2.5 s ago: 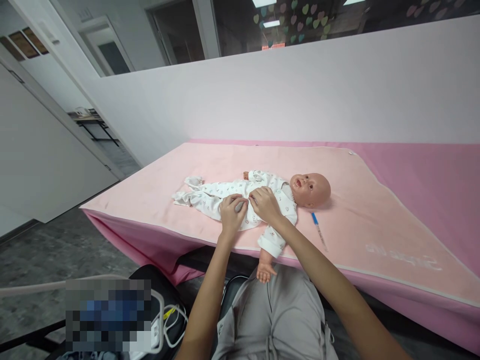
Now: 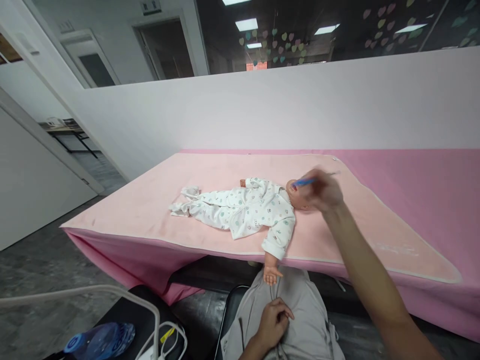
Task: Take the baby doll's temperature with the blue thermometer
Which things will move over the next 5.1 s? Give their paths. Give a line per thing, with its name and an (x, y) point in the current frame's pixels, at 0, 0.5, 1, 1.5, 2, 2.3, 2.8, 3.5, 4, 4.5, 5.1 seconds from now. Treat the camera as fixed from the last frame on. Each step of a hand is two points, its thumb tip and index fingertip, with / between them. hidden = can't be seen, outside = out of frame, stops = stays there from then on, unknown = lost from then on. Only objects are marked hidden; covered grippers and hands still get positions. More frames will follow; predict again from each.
blue-tipped thermometer: (313, 179) (276, 210) (296, 220) (319, 232) (313, 224) (311, 220) stops
right hand: (280, 185)/(281, 180) (279, 202)/(277, 200) (263, 204)/(267, 221) (306, 226)/(302, 223) (304, 233)/(304, 220) (304, 234)/(302, 223) (279, 193)/(271, 187) (279, 199)/(273, 189) (278, 197)/(271, 189) stops

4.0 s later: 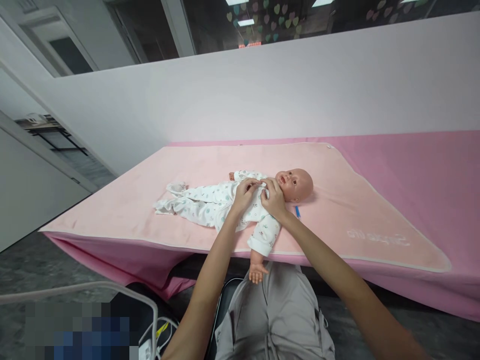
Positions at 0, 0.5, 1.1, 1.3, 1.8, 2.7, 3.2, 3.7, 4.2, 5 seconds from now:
left hand: (257, 185)/(262, 185) (261, 190)/(263, 189) (259, 188)/(263, 187) (259, 187)/(263, 187) (260, 187)/(263, 188) (261, 189)/(263, 183) (255, 194)/(257, 191) (247, 198)/(249, 196) (248, 198)/(251, 194) (246, 199)/(246, 195)

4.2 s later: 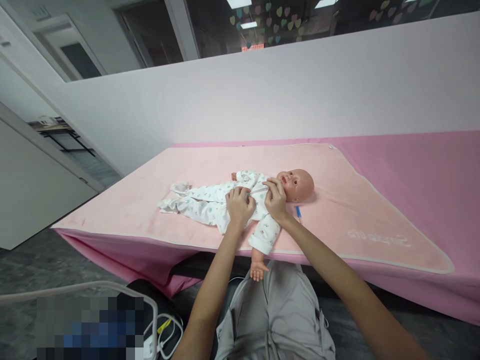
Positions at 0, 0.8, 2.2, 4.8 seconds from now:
doll's white patterned onesie: (227, 204) (227, 203) (237, 202) (228, 205)
left hand: (249, 198)/(252, 194) (248, 198)/(248, 195) (233, 204)/(235, 202) unknown
right hand: (272, 191)/(261, 184) (272, 191)/(262, 184) (262, 192)/(257, 193) (262, 192)/(256, 192)

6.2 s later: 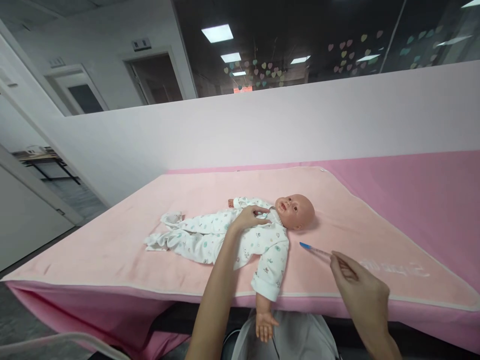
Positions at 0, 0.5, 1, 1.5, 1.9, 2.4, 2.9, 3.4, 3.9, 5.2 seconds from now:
left hand: (269, 221)/(269, 213) (256, 202)/(255, 197) (247, 203)/(255, 191) (246, 207)/(244, 204) (252, 206)/(251, 199) (260, 208)/(249, 207) stops
right hand: (337, 258)/(336, 257) (260, 208)/(258, 214) (261, 212)/(256, 212) (263, 214)/(259, 216) (295, 193)/(290, 196) (300, 194)/(298, 187) (303, 194)/(300, 184) (295, 200)/(291, 194) (295, 200)/(292, 195) (296, 203)/(291, 203)

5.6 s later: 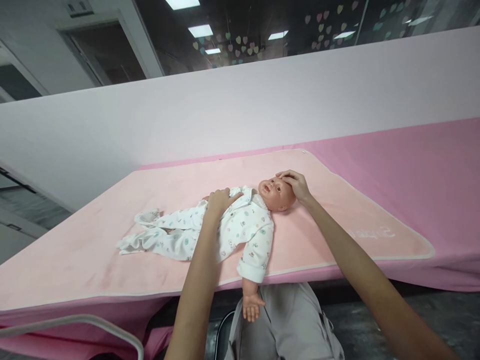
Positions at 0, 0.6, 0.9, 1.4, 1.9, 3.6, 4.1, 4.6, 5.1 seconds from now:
left hand: (242, 194)/(229, 196) (242, 193)/(230, 196) (242, 193)/(230, 196) (242, 193)/(229, 196) (242, 193)/(229, 196) (242, 193)/(229, 197) (242, 193)/(229, 196) (241, 193)/(229, 195) (250, 202)/(248, 194)

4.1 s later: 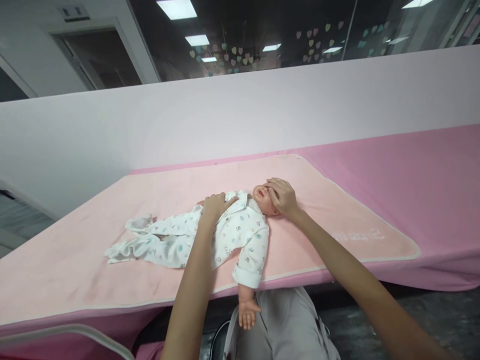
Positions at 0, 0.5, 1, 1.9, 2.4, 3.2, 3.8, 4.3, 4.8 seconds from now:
left hand: (237, 198)/(224, 201) (237, 198)/(225, 200) (245, 207)/(244, 199) (233, 192)/(236, 199) (227, 188)/(232, 194) (234, 191)/(235, 189) (224, 189)/(225, 187) (224, 192)/(223, 190) (221, 192)/(222, 190)
right hand: (269, 190)/(262, 187) (278, 181)/(273, 180) (282, 181)/(273, 175) (257, 175)/(254, 175) (261, 180)/(259, 179) (263, 183)/(257, 180) (265, 182)/(262, 179) (265, 186)/(260, 181) (264, 188)/(258, 184)

